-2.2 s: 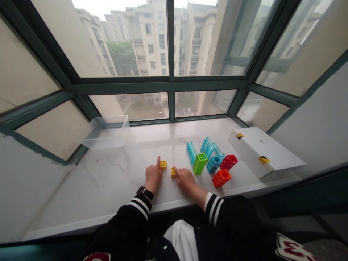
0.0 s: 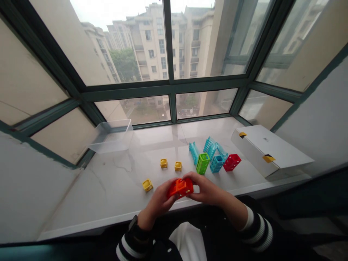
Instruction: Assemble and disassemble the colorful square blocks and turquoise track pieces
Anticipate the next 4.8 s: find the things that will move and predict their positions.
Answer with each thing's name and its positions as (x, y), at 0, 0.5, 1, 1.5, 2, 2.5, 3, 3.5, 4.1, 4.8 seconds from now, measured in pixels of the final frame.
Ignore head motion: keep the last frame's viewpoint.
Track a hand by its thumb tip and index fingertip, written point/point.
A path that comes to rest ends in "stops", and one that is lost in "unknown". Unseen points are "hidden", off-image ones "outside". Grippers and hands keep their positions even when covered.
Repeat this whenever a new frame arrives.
orange square block: (188, 186) (183, 178) (176, 178) (173, 177) stops
orange square block: (181, 188) (168, 184) (168, 189) (167, 193) stops
orange square block: (173, 190) hidden hidden hidden hidden hidden (149, 171) stops
blue square block: (218, 160) (218, 160) (218, 160) (218, 160) (218, 160) (218, 160) (217, 159) (224, 168) (181, 180) (192, 183)
blue square block: (216, 165) (216, 165) (216, 165) (216, 165) (216, 165) (216, 165) (215, 164) (213, 172) (173, 182) (166, 171)
blue square block: (214, 170) (214, 170) (214, 170) (214, 170) (214, 170) (214, 170) (213, 170) (203, 176) hidden hidden
left hand: (177, 193)/(178, 179) (168, 186)/(167, 178) (165, 194)/(168, 182) (166, 200)/(167, 183) (153, 168)/(150, 171) (159, 169)/(155, 162) (135, 167)/(131, 161) (151, 173)/(147, 164) (172, 187)/(173, 177) (163, 175)/(163, 173)
right hand: (188, 193)/(182, 180) (185, 183)/(178, 174) (179, 181)/(174, 175) (174, 179)/(173, 175) (186, 181)/(181, 174) (226, 167)/(222, 162) (220, 164)/(214, 157) (224, 174)/(219, 163) (179, 187)/(175, 176) (189, 187)/(188, 177)

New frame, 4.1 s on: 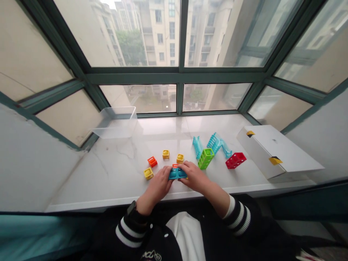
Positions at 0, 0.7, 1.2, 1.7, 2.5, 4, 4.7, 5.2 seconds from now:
blue square block: (182, 173) (193, 176) (188, 170) (185, 166) stops
blue square block: (174, 173) (168, 162) (160, 167) (159, 166) (159, 159) stops
green square block: (202, 166) (202, 166) (202, 166) (202, 166) (202, 166) (194, 161) (177, 160) (169, 159)
green square block: (204, 162) (204, 162) (204, 162) (204, 162) (204, 162) (200, 159) (165, 171) hidden
green square block: (206, 159) (206, 159) (206, 159) (206, 159) (206, 159) (206, 156) (177, 172) (188, 170)
green square block: (207, 155) (207, 155) (207, 155) (207, 155) (207, 155) (214, 154) (185, 173) (196, 172)
green square block: (209, 152) (209, 152) (209, 152) (209, 152) (209, 152) (221, 153) hidden hidden
left hand: (173, 178)/(175, 169) (165, 166)/(164, 163) (163, 168)/(161, 162) (160, 166)/(162, 164) (162, 173)/(168, 164) (168, 178)/(168, 168) (163, 174)/(166, 165) (166, 162)/(169, 155)
right hand: (180, 178)/(176, 168) (190, 180)/(190, 171) (185, 173)/(185, 164) (184, 168)/(183, 160) (182, 171)/(181, 161) (211, 159)/(214, 149) (183, 178)/(181, 169) (192, 176)/(192, 168)

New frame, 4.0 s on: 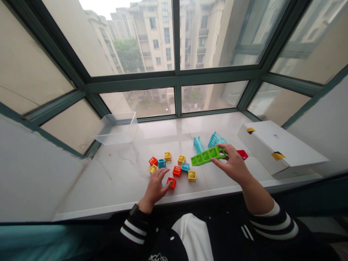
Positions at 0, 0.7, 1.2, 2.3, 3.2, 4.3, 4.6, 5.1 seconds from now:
green square block: (195, 161) (179, 161) (171, 161) stops
green square block: (201, 159) (168, 173) hidden (165, 171) (164, 174) stops
green square block: (207, 156) (180, 174) (190, 171) hidden hidden hidden hidden hidden
green square block: (214, 153) (187, 174) (198, 173) (187, 174) (144, 177) (149, 174) stops
green square block: (221, 152) hidden hidden (195, 176) (181, 179) stops
red square block: (232, 162) (232, 162) (232, 162) (232, 162) (232, 162) (215, 170) (182, 181) (166, 169)
red square block: (237, 158) (237, 158) (237, 158) (237, 158) (237, 158) (222, 167) (189, 180) (180, 180)
red square block: (243, 154) (243, 154) (243, 154) (243, 154) (243, 154) (230, 164) (197, 178) (187, 180)
left hand: (171, 180)/(171, 169) (165, 176)/(168, 167) (168, 164)/(170, 157) (170, 171)/(168, 166) (146, 180)/(143, 174) (155, 173)/(153, 167) (184, 187)/(185, 174) (179, 184)/(182, 174)
right hand: (212, 158)/(214, 147) (186, 179)/(183, 170) (194, 177)/(194, 168) (190, 180)/(189, 170) (180, 186)/(175, 177) (225, 167)/(224, 157) (194, 184)/(191, 173) (185, 186)/(182, 178)

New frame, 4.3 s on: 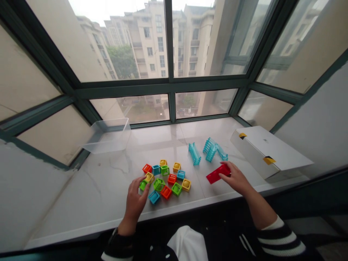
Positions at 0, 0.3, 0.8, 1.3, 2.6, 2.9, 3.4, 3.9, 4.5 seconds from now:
red square block: (211, 178) (178, 193) (161, 181) (146, 170) (157, 160) stops
red square block: (218, 174) (186, 190) (176, 191) (140, 176) hidden (149, 170) (151, 182) (155, 182) (152, 184)
red square block: (225, 170) (194, 188) (183, 190) (200, 181) (203, 184) (200, 182) (177, 169) (173, 171) (171, 173)
left hand: (149, 184)/(147, 178) (180, 199)/(181, 184) (175, 195)/(177, 183) (142, 177)/(140, 169) (155, 157)/(152, 155) (151, 171)/(152, 164) (154, 184)/(152, 174) (153, 177)/(152, 169) (159, 162)/(159, 164)
right hand: (221, 174)/(220, 163) (191, 195)/(187, 182) (182, 197)/(178, 188) (195, 182)/(194, 175) (198, 185)/(198, 177) (197, 186)/(195, 176) (177, 173)/(175, 163) (175, 176)/(174, 165) (172, 183)/(172, 168)

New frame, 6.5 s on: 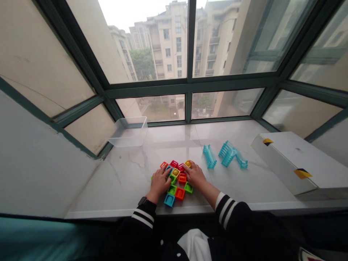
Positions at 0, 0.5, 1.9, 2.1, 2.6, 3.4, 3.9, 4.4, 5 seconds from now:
yellow square block: hidden hidden (158, 174) (156, 174) (152, 175) (130, 177) (126, 177) stops
yellow square block: (176, 173) (177, 175) (170, 175) (168, 175) (162, 175) hidden hidden (136, 176) (136, 176)
yellow square block: (188, 164) (186, 165) (181, 166) (180, 166) (174, 166) (154, 168) (150, 169) stops
yellow square block: hidden hidden hidden hidden (182, 183) (157, 182) (152, 183) stops
orange square block: (183, 178) (182, 183) (176, 181) (174, 181) hidden hidden hidden (141, 182) (141, 182)
orange square block: (180, 194) (178, 199) (175, 190) (173, 190) hidden hidden hidden (135, 192) (135, 192)
orange square block: (164, 166) (167, 165) (162, 164) (160, 165) (155, 164) (135, 167) (132, 166) stops
blue square block: hidden hidden hidden (180, 175) (177, 174) (154, 175) (150, 175) stops
blue square block: (169, 169) (171, 170) (165, 170) (164, 169) (159, 169) (137, 172) (133, 172) stops
blue square block: (169, 200) (165, 202) (168, 201) (166, 202) (156, 197) (128, 201) (122, 201) (125, 203) (125, 203)
green square block: (173, 178) (173, 180) hidden hidden hidden hidden hidden (132, 185) (132, 185)
green square block: (172, 190) (171, 193) (167, 188) (166, 187) (152, 189) (130, 192) (125, 192) stops
green square block: hidden hidden hidden hidden (155, 180) (132, 183) (127, 183) stops
green square block: hidden hidden (152, 179) (150, 179) (145, 179) (123, 183) (119, 182) stops
green square block: (189, 188) (191, 190) (182, 190) (182, 190) (171, 192) (153, 194) (147, 194) (146, 194) (144, 193)
red square block: (174, 165) (176, 166) (171, 166) (170, 166) (165, 166) (144, 168) (140, 168) stops
red square block: hidden hidden hidden hidden (150, 190) (124, 194) (119, 193) stops
red square block: (182, 168) (182, 170) (176, 171) (175, 172) (169, 171) (148, 172) (143, 173) stops
turquoise straight track piece: (209, 156) (209, 156) (209, 156) (209, 156) (209, 156) (209, 156) (209, 156) (208, 154) (189, 179)
left hand: (169, 177)/(172, 168) (171, 174)/(172, 167) (171, 186)/(167, 173) (172, 185)/(169, 173) (183, 186)/(176, 170) (156, 185)/(152, 172) (151, 184)/(147, 173) (162, 178)/(162, 168) (188, 181)/(184, 174)
right hand: (185, 171)/(183, 164) (184, 173)/(184, 164) (179, 171)/(179, 167) (181, 168)/(179, 163) (197, 174)/(193, 170) (206, 183)/(203, 183) (209, 176)/(205, 171) (207, 160)/(209, 148) (192, 185)/(192, 168)

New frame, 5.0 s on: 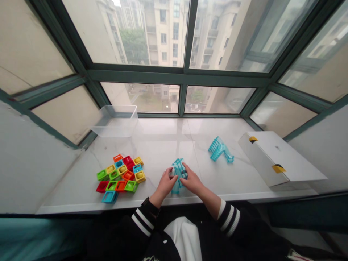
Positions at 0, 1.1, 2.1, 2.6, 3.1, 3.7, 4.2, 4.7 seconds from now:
turquoise straight track piece: (178, 173) (177, 173) (180, 164) (181, 167) (181, 162) (176, 147) (171, 137) (164, 138)
turquoise straight track piece: (182, 170) (192, 170) (192, 171) (193, 168) (192, 180) stops
left hand: (178, 175)/(174, 168) (173, 173)/(176, 168) (180, 173)/(179, 166) (184, 178)/(180, 167) (186, 165)/(188, 165) unknown
right hand: (181, 178)/(182, 162) (193, 175)/(191, 165) (189, 175)/(187, 166) (188, 172)/(188, 164) (186, 174)/(185, 160) (186, 177)/(182, 173) (144, 211)/(152, 205) (152, 215)/(157, 206)

